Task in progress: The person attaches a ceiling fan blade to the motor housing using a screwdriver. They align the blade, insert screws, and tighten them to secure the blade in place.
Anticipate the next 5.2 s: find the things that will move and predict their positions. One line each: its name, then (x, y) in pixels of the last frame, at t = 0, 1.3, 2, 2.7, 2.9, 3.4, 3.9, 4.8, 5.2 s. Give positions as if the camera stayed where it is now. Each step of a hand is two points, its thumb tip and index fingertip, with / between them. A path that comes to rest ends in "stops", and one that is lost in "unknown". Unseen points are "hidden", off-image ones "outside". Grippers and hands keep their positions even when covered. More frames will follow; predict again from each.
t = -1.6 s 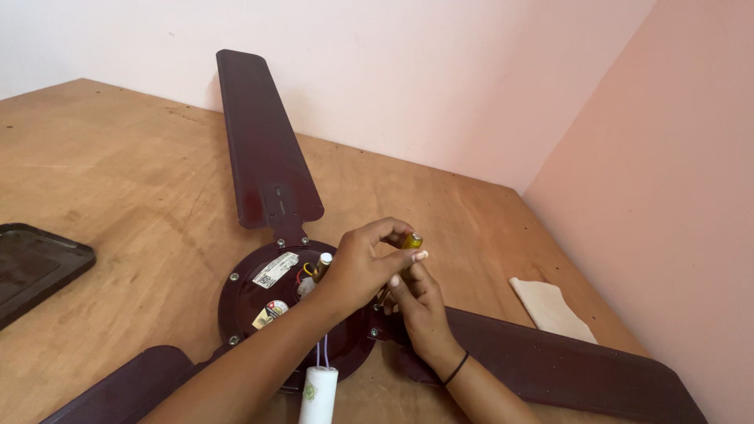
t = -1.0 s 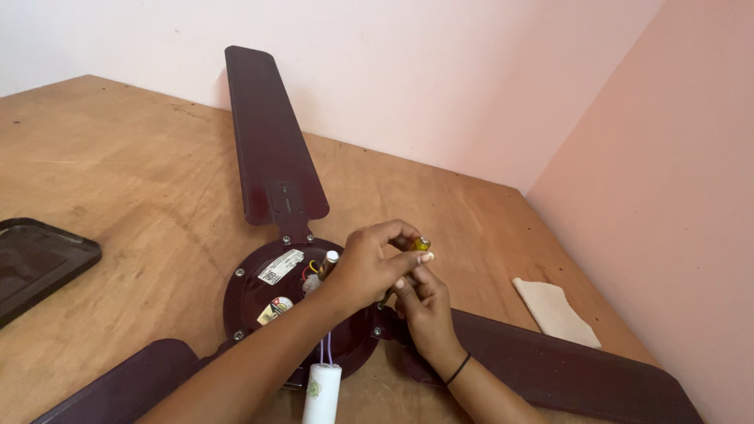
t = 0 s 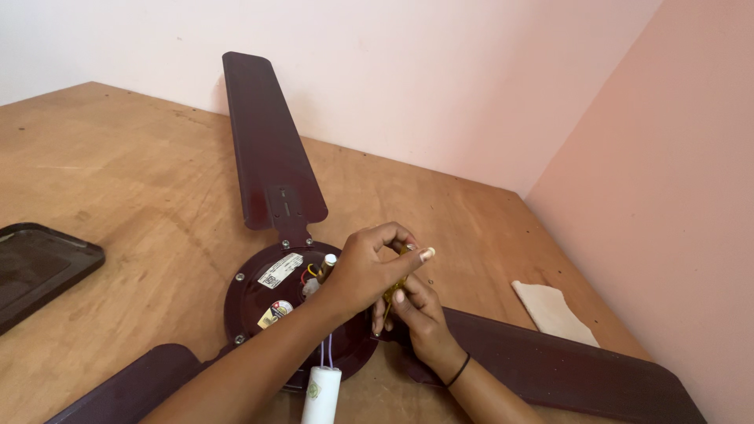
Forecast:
yellow-handled screwdriver: (397, 284) (400, 281) (405, 288) (402, 286) (398, 287) (401, 284) (403, 280) (419, 262) (410, 258)
right hand: (397, 287)/(378, 293) (387, 293)/(378, 292) (379, 298)/(382, 300) (401, 284)/(382, 294) (405, 284)/(379, 283) (393, 289)/(378, 294) (401, 281)/(381, 289) (410, 267)/(392, 259) (392, 278)/(385, 280)

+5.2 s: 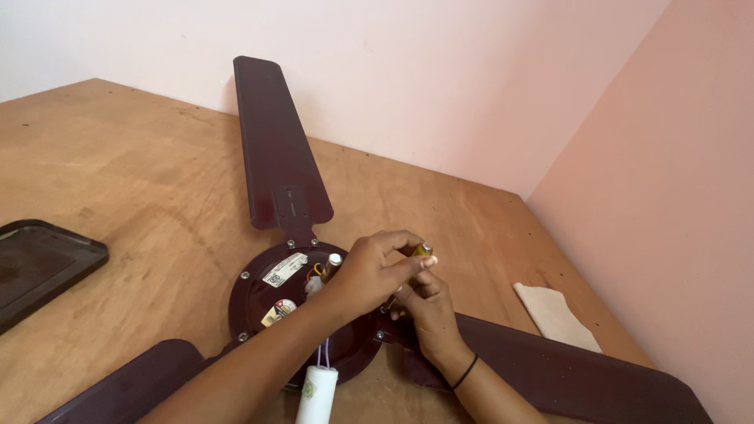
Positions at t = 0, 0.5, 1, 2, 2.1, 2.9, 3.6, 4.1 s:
yellow-handled screwdriver: (415, 260) (417, 260) (417, 257) (423, 257) (422, 258) (425, 256) (419, 259) (430, 265)
left hand: (428, 261)/(426, 257) (433, 256)/(428, 253) (433, 262)/(427, 254) (427, 261)/(427, 238) (426, 260)/(428, 241) stops

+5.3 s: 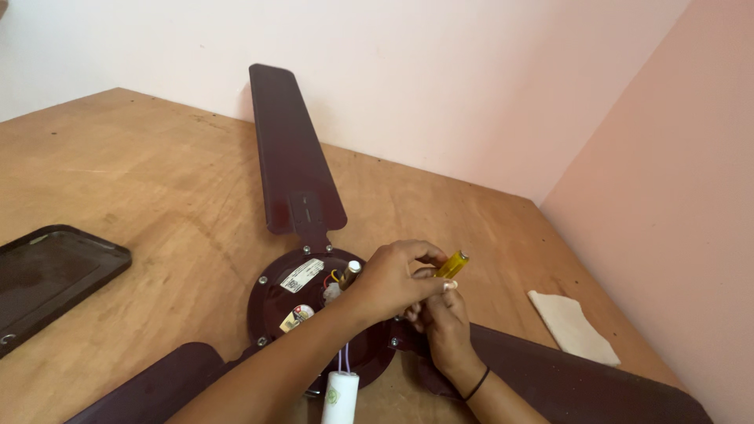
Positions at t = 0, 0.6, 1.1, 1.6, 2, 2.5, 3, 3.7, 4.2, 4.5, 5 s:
yellow-handled screwdriver: (444, 272) (442, 273) (433, 267) (434, 270) (434, 269) (429, 269) (429, 269) (434, 266) stops
left hand: (447, 285)/(445, 266) (448, 284)/(445, 266) (448, 277)/(444, 264) (447, 281)/(440, 267) (447, 282)/(439, 269) (445, 282)/(440, 249) (446, 282)/(440, 258) (443, 276)/(439, 259) (441, 272)/(436, 261) (439, 273)/(436, 265) (447, 276)/(441, 258)
right hand: (428, 287)/(414, 290) (425, 288)/(413, 295) (420, 290)/(404, 294) (416, 294)/(409, 303) (418, 295)/(410, 304) (416, 294)/(407, 300) (417, 291)/(405, 293) (412, 291)/(405, 278) (415, 288)/(406, 274) (416, 289)/(407, 279) (419, 289)/(403, 284)

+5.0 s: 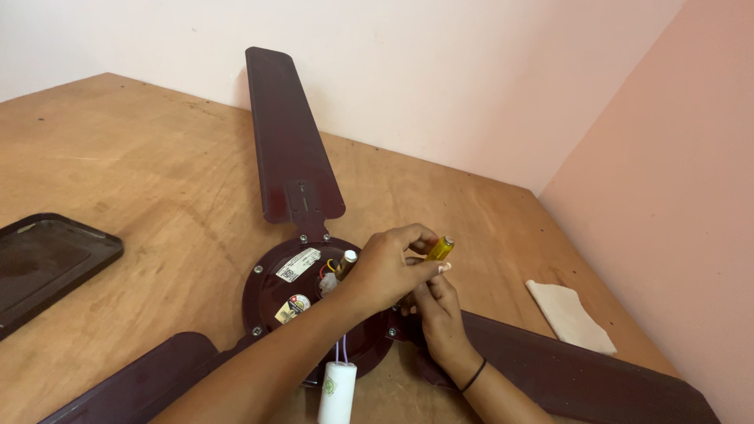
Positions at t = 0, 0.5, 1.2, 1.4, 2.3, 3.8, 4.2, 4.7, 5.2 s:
yellow-handled screwdriver: (435, 254) (432, 255) (431, 254) (435, 257) (430, 253) (434, 236) (430, 216) (434, 226) (426, 232)
left hand: (446, 265)/(440, 246) (444, 265)/(437, 257) (440, 264)/(442, 256) (446, 267)/(443, 242) (440, 262)/(437, 250) (439, 253)/(430, 225) (412, 246)/(411, 221) (402, 234)/(399, 222) (401, 238)/(399, 229)
right hand: (417, 278)/(401, 273) (417, 281)/(404, 281) (416, 279)/(403, 279) (419, 279)/(405, 276) (419, 279)/(401, 276) (425, 256)/(411, 244) (408, 245)/(411, 220) (422, 233)/(411, 225) (414, 240)/(405, 231)

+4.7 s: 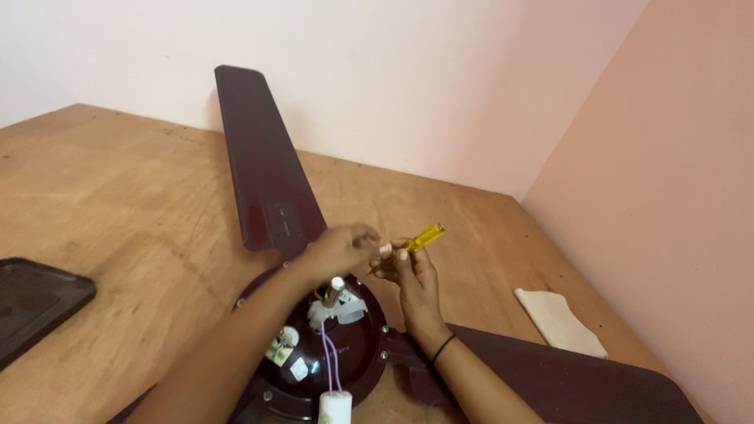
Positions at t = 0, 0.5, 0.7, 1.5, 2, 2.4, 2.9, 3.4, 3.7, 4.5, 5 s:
yellow-handled screwdriver: (413, 244) (406, 250) (401, 254) (415, 236) (389, 228) (402, 239) (394, 242) (386, 243) stops
left hand: (382, 254)/(379, 242) (381, 259)/(380, 249) (378, 263)/(379, 251) (362, 259)/(365, 232) (362, 258)/(372, 238) (376, 262)/(377, 243) (371, 261)/(377, 239) (373, 271)/(373, 252) (373, 271)/(374, 263) (380, 276)/(375, 269) (385, 274)/(373, 268)
right hand: (401, 252)/(390, 244) (394, 259)/(385, 251) (387, 263)/(384, 250) (401, 242)/(404, 223) (375, 234)/(384, 210) (391, 243)/(397, 221) (384, 248)/(391, 223) (374, 253)/(377, 239) (386, 254)/(407, 212) (390, 248)/(413, 209) (389, 240)/(398, 213)

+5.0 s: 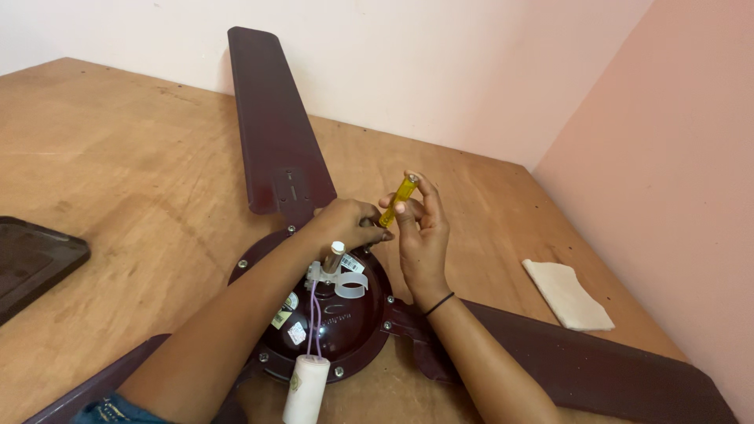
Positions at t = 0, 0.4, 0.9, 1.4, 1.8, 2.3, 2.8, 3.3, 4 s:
left hand: (389, 239)/(376, 232) (386, 238)/(376, 228) (385, 237)/(375, 229) (380, 229)/(377, 221) (378, 234)/(376, 224) (377, 236)/(379, 220) (380, 237)/(377, 222) (375, 236)/(378, 211) (379, 237)/(377, 218)
right hand: (395, 202)/(406, 173) (393, 210)/(407, 176) (386, 210)/(389, 198) (390, 210)/(390, 192) (388, 213)/(388, 194) (380, 216)/(386, 200) (381, 219)/(396, 183) (385, 219)/(389, 190) (385, 219)/(380, 199)

